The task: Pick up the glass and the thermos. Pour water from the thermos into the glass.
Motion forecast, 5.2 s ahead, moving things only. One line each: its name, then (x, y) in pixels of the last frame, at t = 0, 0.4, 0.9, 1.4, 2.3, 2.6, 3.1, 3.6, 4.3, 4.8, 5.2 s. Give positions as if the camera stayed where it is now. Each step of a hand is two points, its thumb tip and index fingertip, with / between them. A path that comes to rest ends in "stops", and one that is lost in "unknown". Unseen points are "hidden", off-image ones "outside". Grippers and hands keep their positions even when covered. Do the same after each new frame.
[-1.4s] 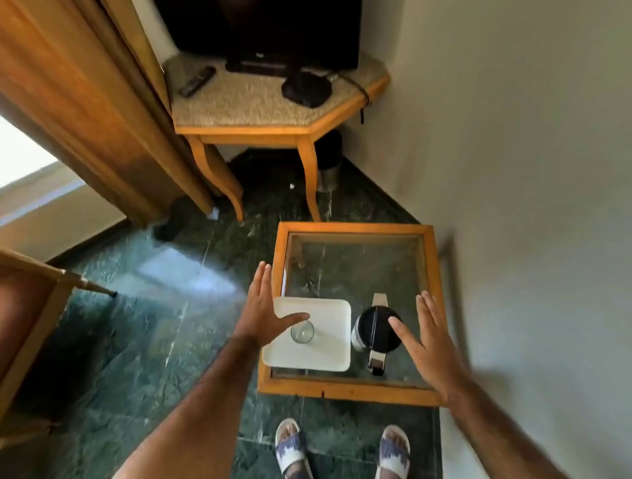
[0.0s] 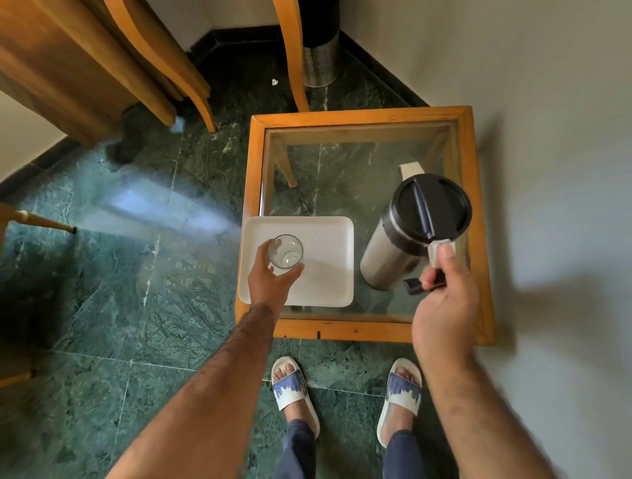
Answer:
clear drinking glass: (285, 253) (300, 200) hidden hidden hidden hidden hidden hidden hidden hidden hidden
steel thermos with black lid: (412, 232) (469, 196) hidden hidden hidden hidden hidden hidden hidden hidden hidden
left hand: (305, 266)/(282, 244) (320, 227)/(295, 190) outside unknown
right hand: (444, 247)/(430, 276) (536, 189)/(516, 223) unknown

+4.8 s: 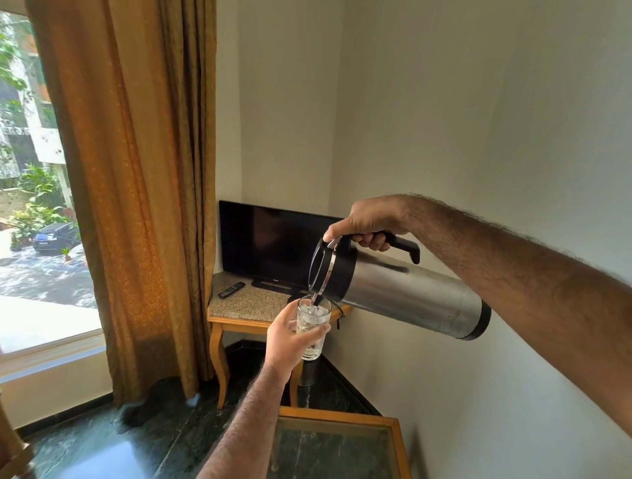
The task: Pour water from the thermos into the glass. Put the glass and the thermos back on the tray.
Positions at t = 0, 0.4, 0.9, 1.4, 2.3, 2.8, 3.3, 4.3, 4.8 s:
clear drinking glass: (313, 328) (315, 329) (312, 327) (320, 325) (307, 391) (298, 466) outside outside outside
steel thermos with black lid: (398, 289) (400, 287) (399, 296) (394, 315) (373, 387) (370, 437) (366, 476) outside outside
left hand: (329, 327)/(313, 305) (331, 329)/(317, 305) (328, 329)/(313, 306) (334, 329)/(317, 305) (321, 405)/(302, 382) outside/(298, 455) outside outside outside
right hand: (325, 242)/(357, 236) (325, 243)/(353, 240) (331, 241)/(363, 238) (357, 242)/(391, 254) (403, 374)/(397, 386) (407, 459)/(396, 454) outside outside outside

